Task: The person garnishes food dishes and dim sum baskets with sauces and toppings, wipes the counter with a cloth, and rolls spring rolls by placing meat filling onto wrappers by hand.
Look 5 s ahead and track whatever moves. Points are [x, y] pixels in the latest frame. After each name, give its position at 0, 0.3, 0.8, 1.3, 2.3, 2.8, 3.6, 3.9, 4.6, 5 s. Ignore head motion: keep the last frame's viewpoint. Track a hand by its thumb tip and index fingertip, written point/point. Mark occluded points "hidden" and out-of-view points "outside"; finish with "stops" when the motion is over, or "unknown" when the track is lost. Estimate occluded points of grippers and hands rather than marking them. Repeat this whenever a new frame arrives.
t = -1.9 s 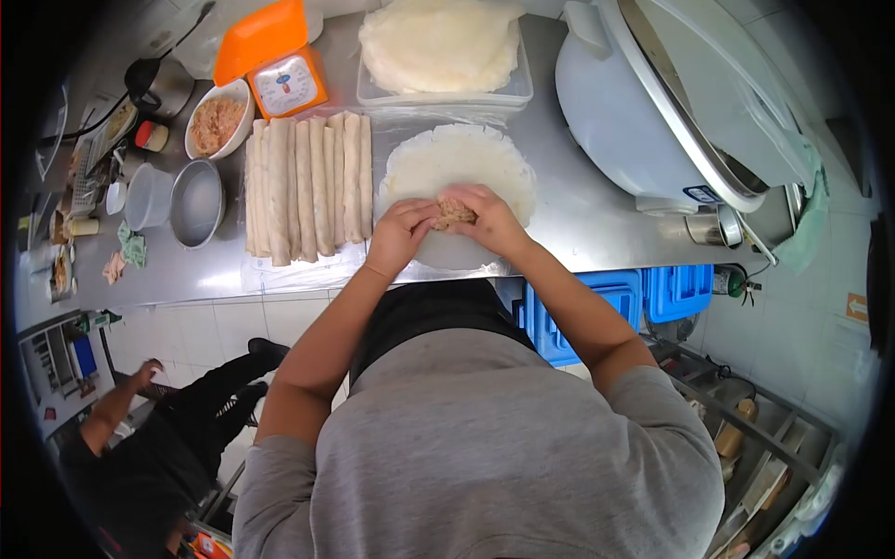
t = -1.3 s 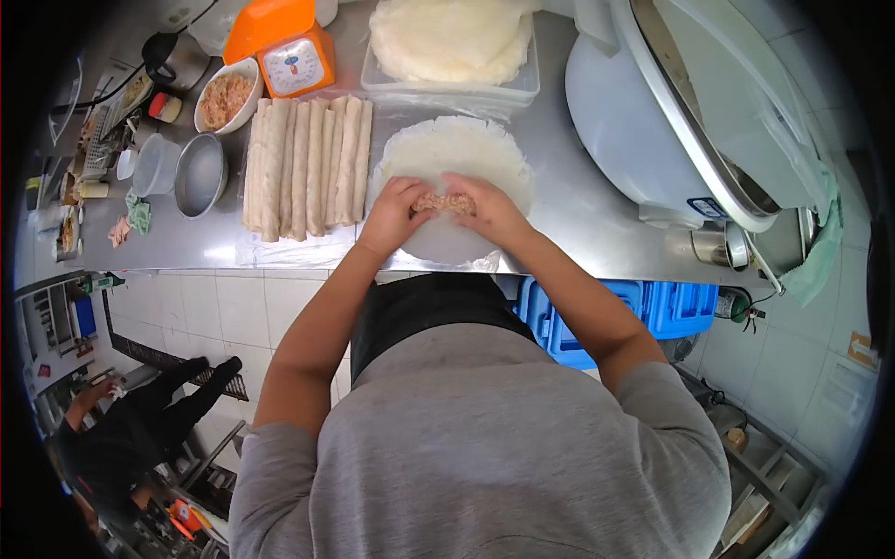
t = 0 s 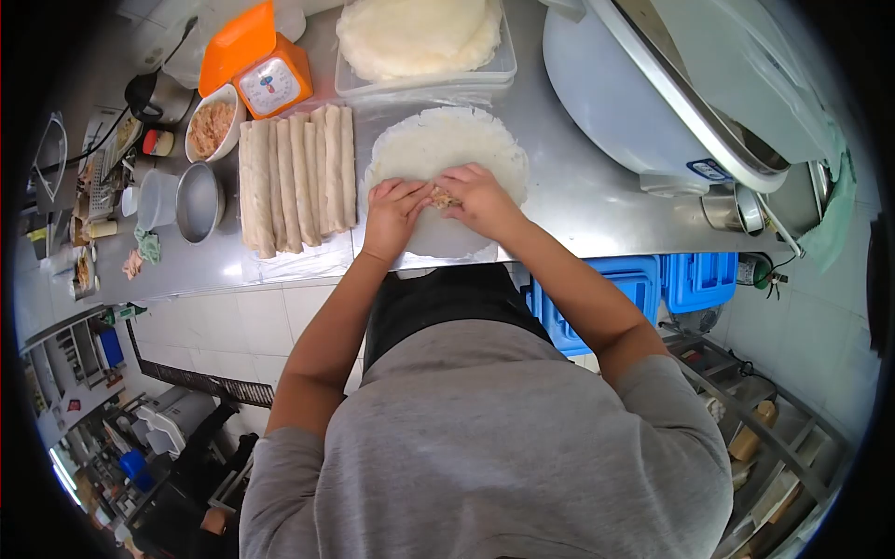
portion of pink minced meat filling: [442, 198] [421, 200] [415, 198] [421, 195] [470, 195] [472, 193] [475, 193] [440, 195] [443, 201] [448, 202]
left hand: [430, 208]/[428, 186] [411, 211]/[410, 192] [391, 210]/[392, 192] [391, 204]/[390, 188] [463, 201]/[463, 185] [487, 200]/[487, 185] [489, 199]/[490, 187] [523, 203]/[523, 187] [437, 213]/[438, 197] [405, 229]/[395, 182]
right hand: [449, 211]/[441, 187] [431, 211]/[424, 196] [408, 205]/[408, 195] [418, 204]/[406, 178] [479, 207]/[475, 185] [500, 200]/[498, 183] [522, 204]/[518, 179] [523, 202]/[518, 170] [445, 214]/[441, 191] [337, 142]/[324, 116]

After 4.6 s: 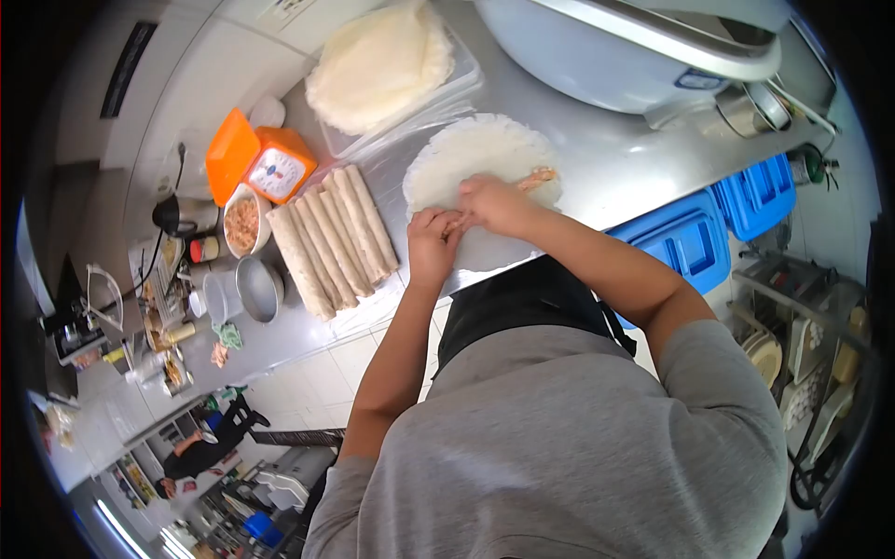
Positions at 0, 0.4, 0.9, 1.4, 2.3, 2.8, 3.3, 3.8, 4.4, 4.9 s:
portion of pink minced meat filling: [473, 214] [478, 213] [478, 213] [478, 213] [494, 202] [503, 196] [500, 200] [496, 205] [512, 194] [504, 196]
left hand: [464, 231]/[459, 216] [437, 257]/[411, 219] [282, 371]/[272, 361] [262, 373]/[256, 363] [461, 225]/[455, 209] [491, 217]/[486, 208] [466, 237]/[448, 218] [487, 224]/[479, 202] [508, 201]/[504, 188] [502, 209]/[498, 192]
right hand: [473, 228]/[461, 209] [343, 206]/[322, 189] [237, 246]/[228, 243] [239, 232]/[232, 234] [484, 211]/[476, 207] [456, 126]/[446, 113] [212, 240]/[199, 248] [496, 197]/[480, 184] [536, 193]/[520, 175] [555, 187]/[532, 152]

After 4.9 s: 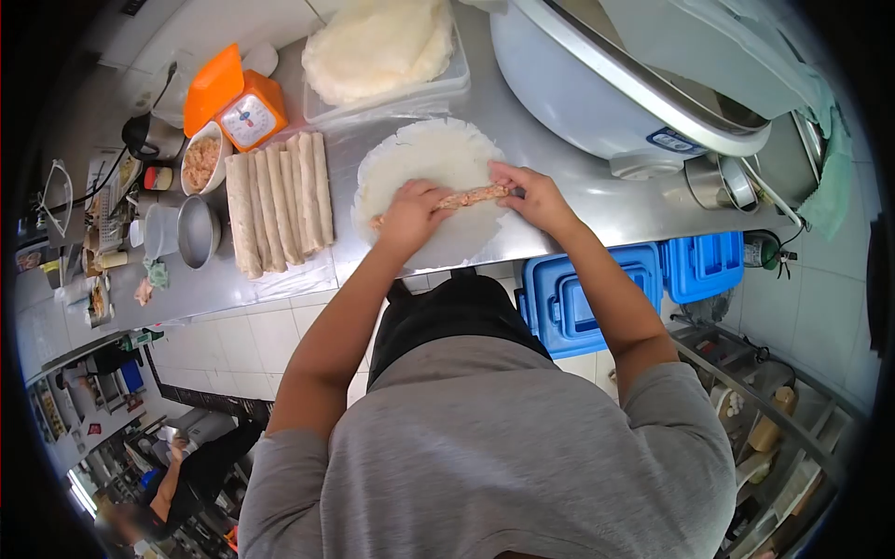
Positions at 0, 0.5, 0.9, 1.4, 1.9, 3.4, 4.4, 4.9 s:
round white spring roll wrapper: [434, 190] [434, 190] [428, 191] [413, 170] [417, 178] [207, 244] [375, 186] [378, 187]
portion of pink minced meat filling: [453, 201] [413, 211] [424, 209] hidden hidden hidden hidden hidden
left hand: [447, 211]/[448, 195] [373, 229]/[370, 216] [377, 252]/[365, 216] [361, 200]/[353, 197] [391, 160]/[412, 145] [193, 334]/[191, 326] [354, 241]/[355, 239] [347, 244]/[354, 230]
right hand: [504, 204]/[492, 166] [458, 216]/[448, 207] [474, 233]/[465, 223] [456, 158]/[457, 149] [401, 226]/[404, 204] [163, 233]/[184, 231] [406, 193]/[411, 138] [388, 194]/[388, 140]

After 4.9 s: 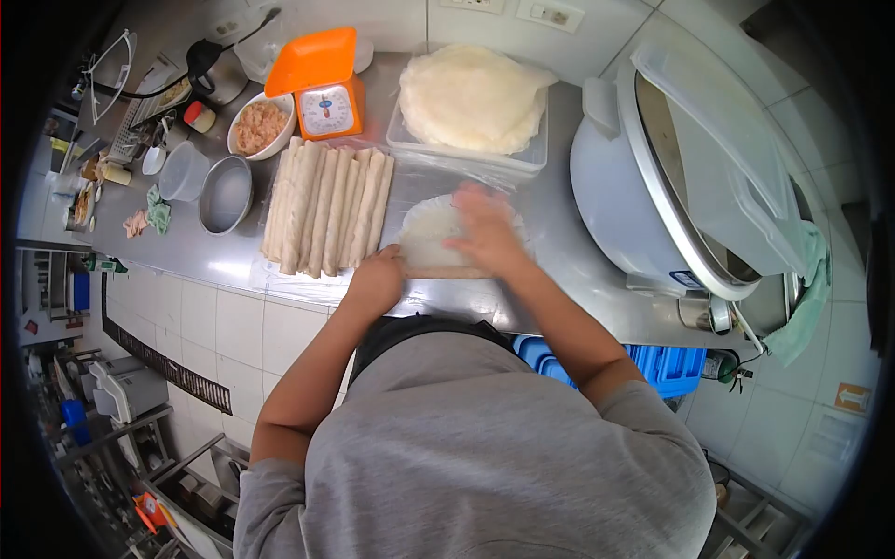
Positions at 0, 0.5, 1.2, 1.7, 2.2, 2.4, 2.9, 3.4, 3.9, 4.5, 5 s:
round white spring roll wrapper: [450, 240] [453, 240] [461, 244] [467, 245] [471, 257] [469, 250] [481, 248] [475, 244] [473, 236] [470, 225] [467, 213]
left hand: [391, 276]/[399, 264] [390, 274]/[399, 261] [390, 274]/[399, 262] [456, 288]/[458, 266] [419, 293]/[414, 280] [420, 268]/[418, 259] [461, 239]/[463, 219] [453, 279]/[460, 263] [450, 258]/[455, 240] [445, 232]/[444, 223] [454, 256]/[461, 224]
right hand: [447, 245]/[462, 196] [459, 237]/[479, 193] [420, 247]/[427, 197] [477, 288]/[482, 264] [508, 294]/[510, 286] [510, 278]/[510, 271] [485, 284]/[476, 269] [488, 268]/[478, 260] [484, 256]/[482, 246] [488, 237]/[484, 230] [488, 250]/[481, 222]

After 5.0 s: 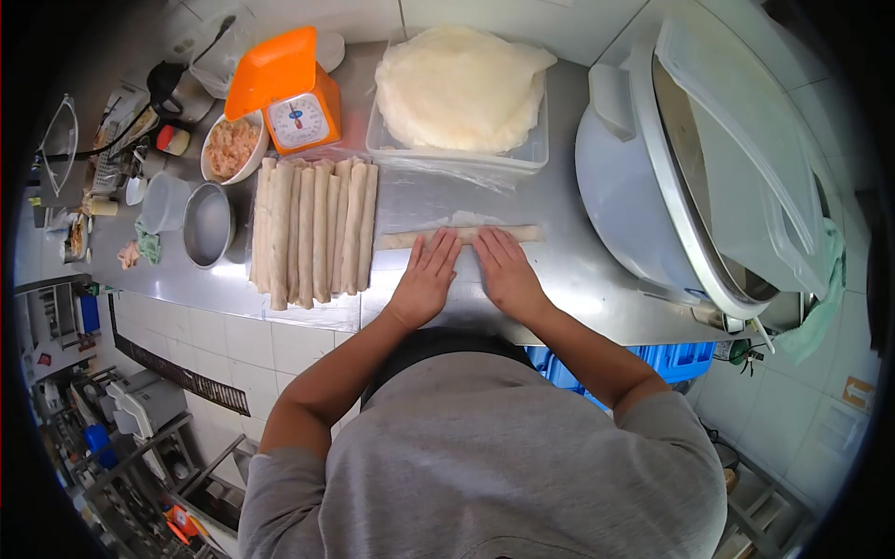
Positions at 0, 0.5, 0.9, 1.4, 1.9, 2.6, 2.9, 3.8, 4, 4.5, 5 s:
round white spring roll wrapper: [460, 235] [457, 201] [413, 219] [422, 275] [419, 330] [383, 378] [387, 399] [419, 299] [380, 320] [429, 314] [425, 345]
left hand: [452, 272]/[456, 237] [436, 218]/[441, 184] [415, 194]/[409, 202] [473, 263]/[462, 261] [489, 324]/[460, 330] [458, 358]/[461, 346] [450, 354]/[458, 354] [372, 226]/[392, 228] [390, 260]/[385, 292] [481, 302]/[471, 294] [493, 334]/[478, 325]
right hand: [487, 265]/[477, 237] [480, 214]/[473, 193] [469, 238]/[456, 224] [423, 350]/[432, 288] [439, 369]/[435, 320] [436, 459]/[400, 361] [393, 452]/[384, 360] [447, 311]/[418, 289] [482, 271]/[475, 236] [430, 395]/[430, 316] [463, 457]/[441, 343]

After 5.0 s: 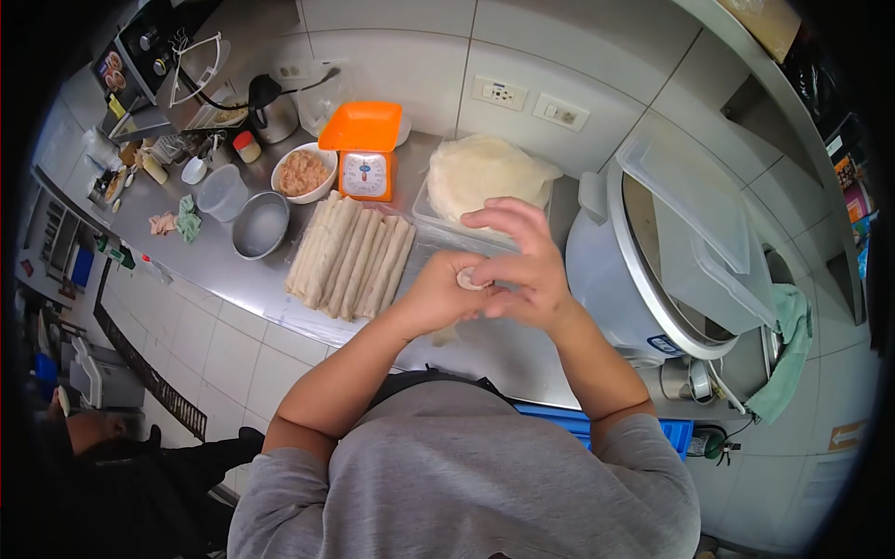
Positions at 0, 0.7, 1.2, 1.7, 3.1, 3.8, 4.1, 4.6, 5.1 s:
round white spring roll wrapper: [466, 285] [481, 284] [430, 276] [405, 275] [443, 300] [447, 318] [439, 310] [436, 288] [381, 278]
left hand: [505, 297]/[495, 294] [509, 302]/[504, 289] [408, 339]/[411, 325] [275, 321]/[279, 310] [428, 308]/[433, 295] [425, 325]/[425, 313] [423, 323]/[426, 308] [423, 293]/[428, 268] [262, 384]/[258, 359]
right hand: [493, 318]/[479, 279] [493, 314]/[489, 271] [462, 293]/[461, 273] [413, 256]/[404, 229] [447, 285]/[425, 279] [474, 323]/[463, 306] [460, 325]/[450, 303] [447, 300]/[443, 280] [367, 276]/[386, 257]

